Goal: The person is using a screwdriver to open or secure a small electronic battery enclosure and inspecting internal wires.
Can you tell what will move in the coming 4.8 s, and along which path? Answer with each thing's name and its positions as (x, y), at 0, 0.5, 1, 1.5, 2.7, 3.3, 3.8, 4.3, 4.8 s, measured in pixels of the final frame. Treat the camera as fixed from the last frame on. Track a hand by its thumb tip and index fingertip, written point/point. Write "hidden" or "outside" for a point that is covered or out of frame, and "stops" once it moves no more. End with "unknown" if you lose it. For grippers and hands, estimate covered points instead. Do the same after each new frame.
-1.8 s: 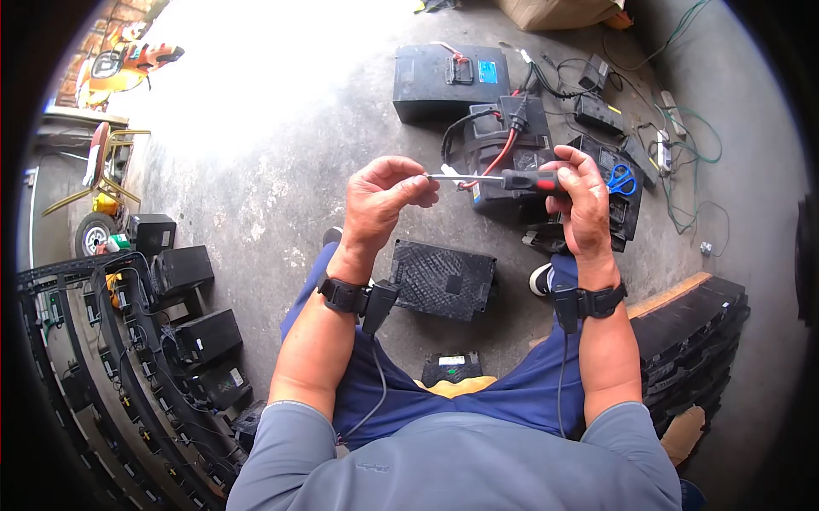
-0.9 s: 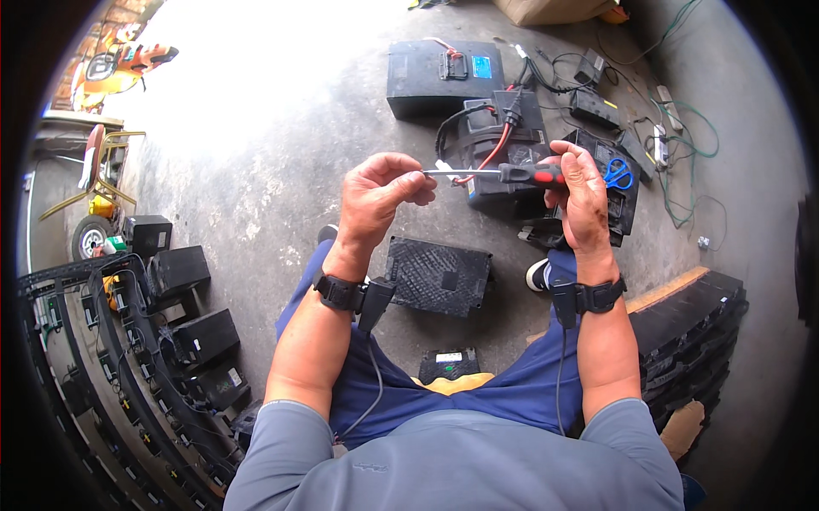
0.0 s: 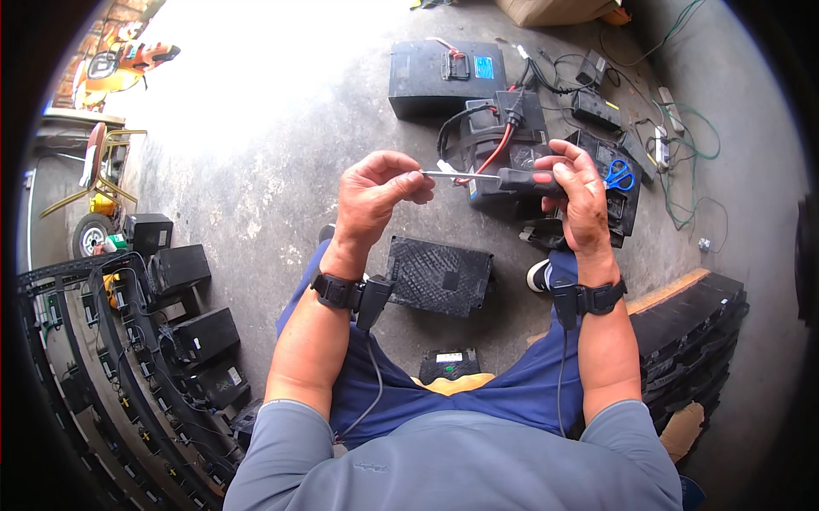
right hand: (559, 162)/(549, 148) (570, 156)/(556, 144) (563, 159)/(557, 147) (570, 160)/(562, 143) (572, 159)/(563, 144) (566, 167)/(560, 147) (565, 172)/(563, 146) (565, 179)/(563, 145) (566, 180)/(564, 145)

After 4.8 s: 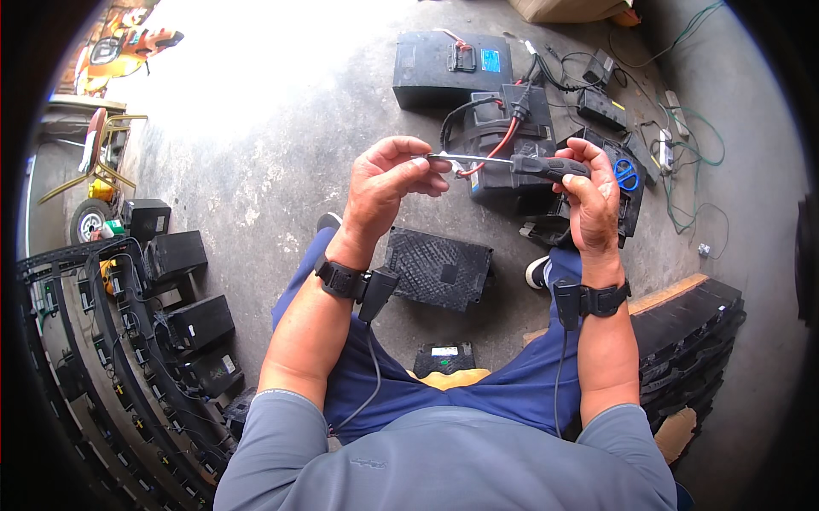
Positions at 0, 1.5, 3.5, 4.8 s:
right hand: (571, 176)/(570, 141) (578, 158)/(567, 144) (561, 167)/(554, 154) (564, 169)/(554, 152)

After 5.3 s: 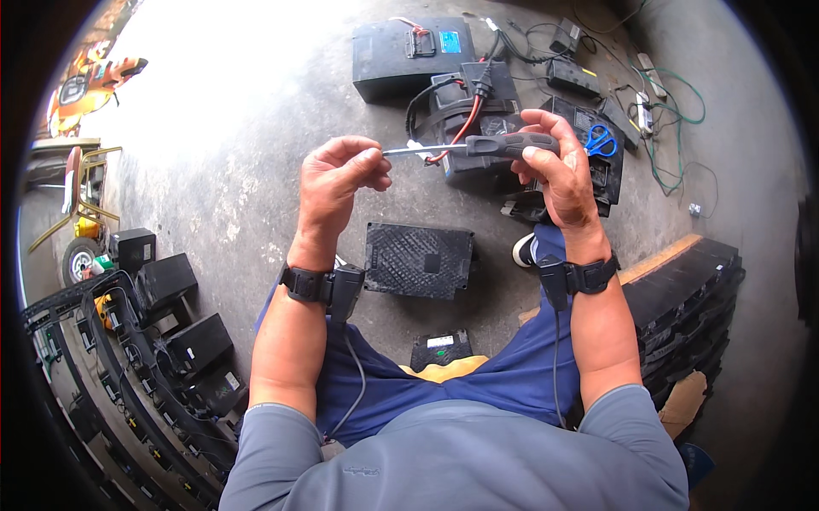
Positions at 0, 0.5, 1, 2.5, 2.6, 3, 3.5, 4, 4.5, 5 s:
black and red screwdriver: (476, 147) (471, 148) (476, 148) (463, 157) (458, 156) (527, 85) (597, 85) (598, 85) (577, 77) (516, 114)
left hand: (369, 151)/(374, 146) (369, 151)/(373, 147) (374, 154)/(378, 150) (359, 155)/(364, 149) (354, 156)/(358, 150) (363, 175)/(364, 170) (552, 172)/(549, 161) (562, 165)/(565, 160) (433, 305)/(430, 296) (376, 447)/(373, 438)
right hand: (533, 131)/(525, 117) (525, 140)/(517, 125) (530, 135)/(519, 123) (515, 136)/(501, 139) (508, 137)/(494, 143) (582, 112)/(549, 110) (620, 123)/(575, 109) (618, 121)/(572, 107) (606, 113)/(556, 104) (537, 121)/(523, 121)

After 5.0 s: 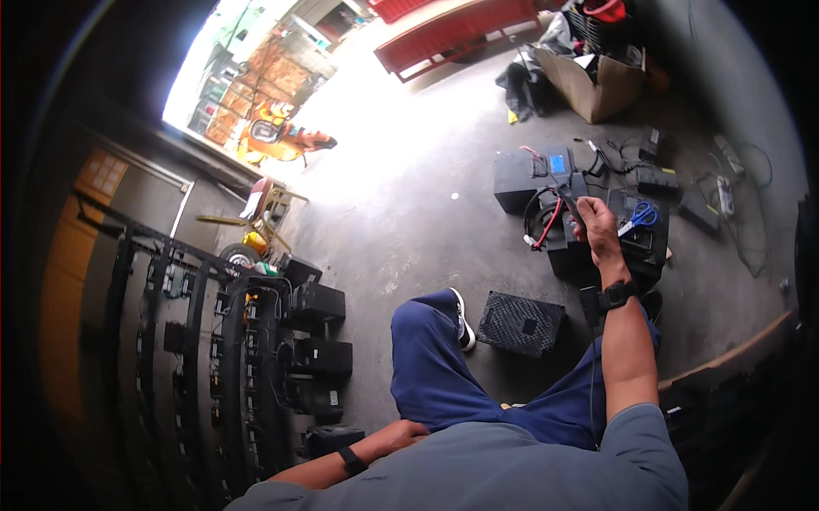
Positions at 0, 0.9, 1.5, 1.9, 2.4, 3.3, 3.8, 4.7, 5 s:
black and red screwdriver: (568, 198) (571, 200) (573, 202) (566, 201) (561, 197) (553, 196) (555, 198) (554, 209) (555, 205)
left hand: (428, 439)/(429, 438) (412, 448)/(421, 444) (426, 447)/(434, 438) (406, 454)/(411, 447) (392, 465)/(398, 456) (418, 451)/(422, 441) (398, 461)/(399, 455) (435, 427)/(443, 425) (462, 426)/(472, 419)
right hand: (579, 200)/(576, 203) (582, 199)/(579, 203) (581, 201)/(577, 203) (575, 201)/(573, 202) (573, 203)/(571, 204) (567, 203)/(565, 204) (566, 204)/(565, 206) (563, 206)/(559, 214) (570, 209)/(566, 215)

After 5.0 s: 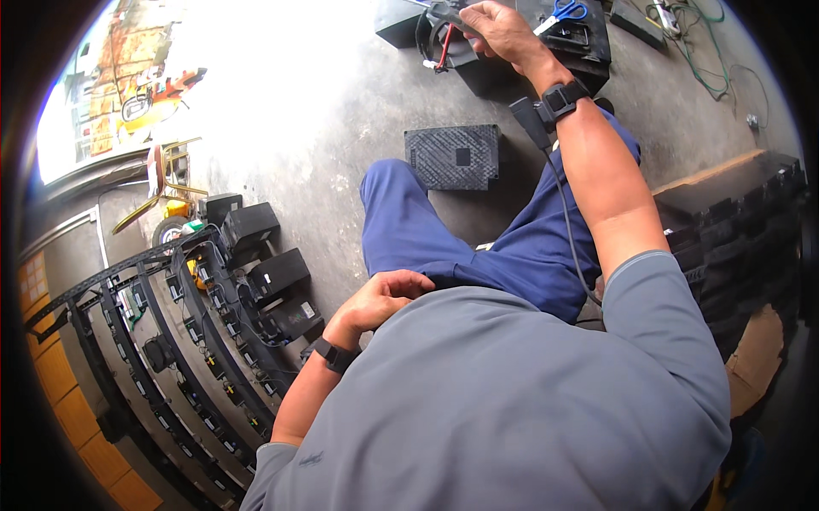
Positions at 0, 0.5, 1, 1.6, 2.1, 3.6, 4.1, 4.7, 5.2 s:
black and red screwdriver: (442, 13) (440, 21) (435, 27) (471, 102) (500, 117) (520, 127) (499, 127) (500, 126) (493, 126)
left hand: (421, 303)/(429, 290) (445, 306)/(458, 297) (413, 249)/(417, 237) (353, 86)/(357, 78) (347, 79)/(346, 74) (357, 84)/(355, 77) (362, 84)/(358, 78) (367, 80)/(363, 75) (370, 82)/(367, 76)
right hand: (462, 13)/(460, 22) (455, 20)/(459, 26) (448, 26)/(453, 27) (480, 104)/(484, 92) (510, 115)/(504, 103) (530, 135)/(530, 118) (501, 132)/(502, 118) (502, 129)/(509, 117) (507, 128)/(491, 119)

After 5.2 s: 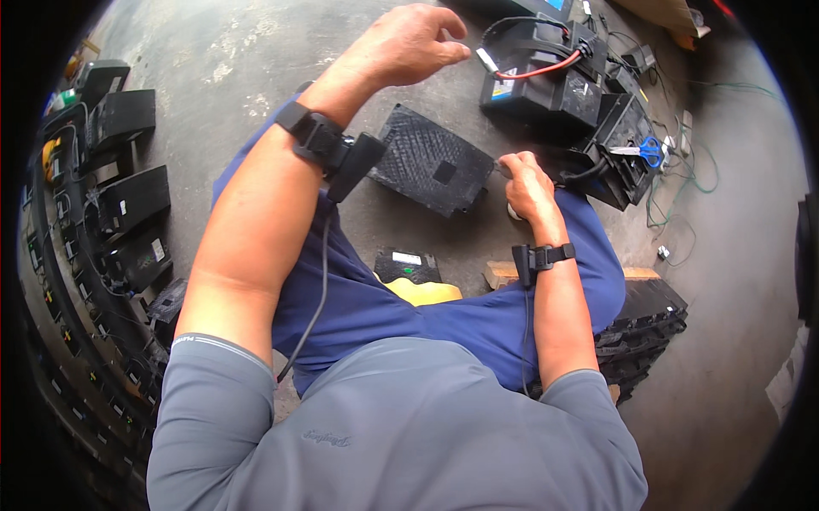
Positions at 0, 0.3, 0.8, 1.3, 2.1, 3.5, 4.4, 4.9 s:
right hand: (515, 179)/(505, 159) (511, 173)/(522, 165) (514, 172)/(522, 162) (505, 164)/(517, 164) (510, 183)/(507, 166) (510, 173)/(513, 157) (507, 170)/(510, 153) (507, 166)/(518, 153)

